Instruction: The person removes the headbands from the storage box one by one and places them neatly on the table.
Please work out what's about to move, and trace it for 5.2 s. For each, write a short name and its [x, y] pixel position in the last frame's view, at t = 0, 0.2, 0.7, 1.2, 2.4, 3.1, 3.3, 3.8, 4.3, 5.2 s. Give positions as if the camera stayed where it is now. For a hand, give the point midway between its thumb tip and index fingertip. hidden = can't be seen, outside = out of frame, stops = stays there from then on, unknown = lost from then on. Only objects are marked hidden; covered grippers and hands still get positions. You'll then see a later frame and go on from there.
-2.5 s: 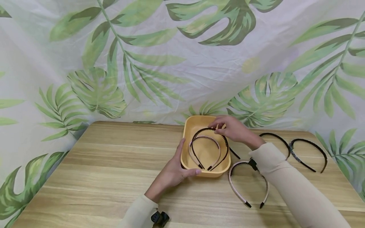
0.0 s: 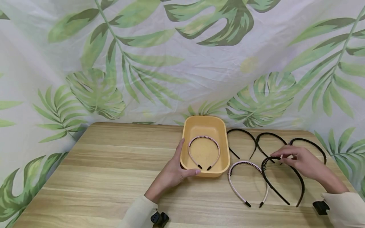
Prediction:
black toothed headband: [283, 180] [286, 182] [292, 185] [290, 185] stops
right hand: [267, 156] [270, 158] [274, 161] [273, 163] [271, 159] [263, 155] [262, 154] [255, 152] [241, 146] [220, 141]

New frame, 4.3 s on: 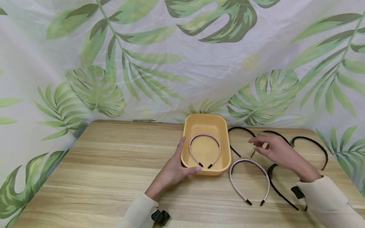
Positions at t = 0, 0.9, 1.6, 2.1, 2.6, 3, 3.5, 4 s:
right hand: [243, 145] [221, 139] [208, 139] [202, 141] [198, 140] [197, 138] [195, 135] [195, 133]

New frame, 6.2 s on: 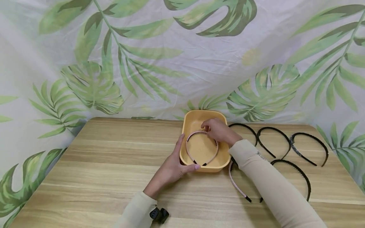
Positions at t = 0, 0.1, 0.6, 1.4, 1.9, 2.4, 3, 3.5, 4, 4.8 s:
pink headband with black tips: [202, 148] [202, 148] [202, 148] [202, 148] [201, 147] [201, 146] [201, 146] [202, 143] [207, 140] [219, 147]
right hand: [198, 131] [197, 131] [196, 130] [195, 130] [195, 129] [195, 129] [195, 129] [195, 127] [200, 123] [210, 128]

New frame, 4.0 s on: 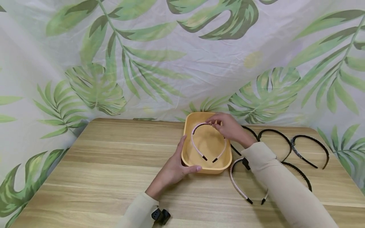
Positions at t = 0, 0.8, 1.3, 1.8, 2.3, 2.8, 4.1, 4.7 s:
pink headband with black tips: [209, 141] [220, 149] [235, 155] [253, 162] [274, 168] [296, 175] [335, 189] [338, 192]
right hand: [202, 124] [212, 129] [225, 133] [240, 140] [259, 145] [279, 151] [315, 165] [317, 167]

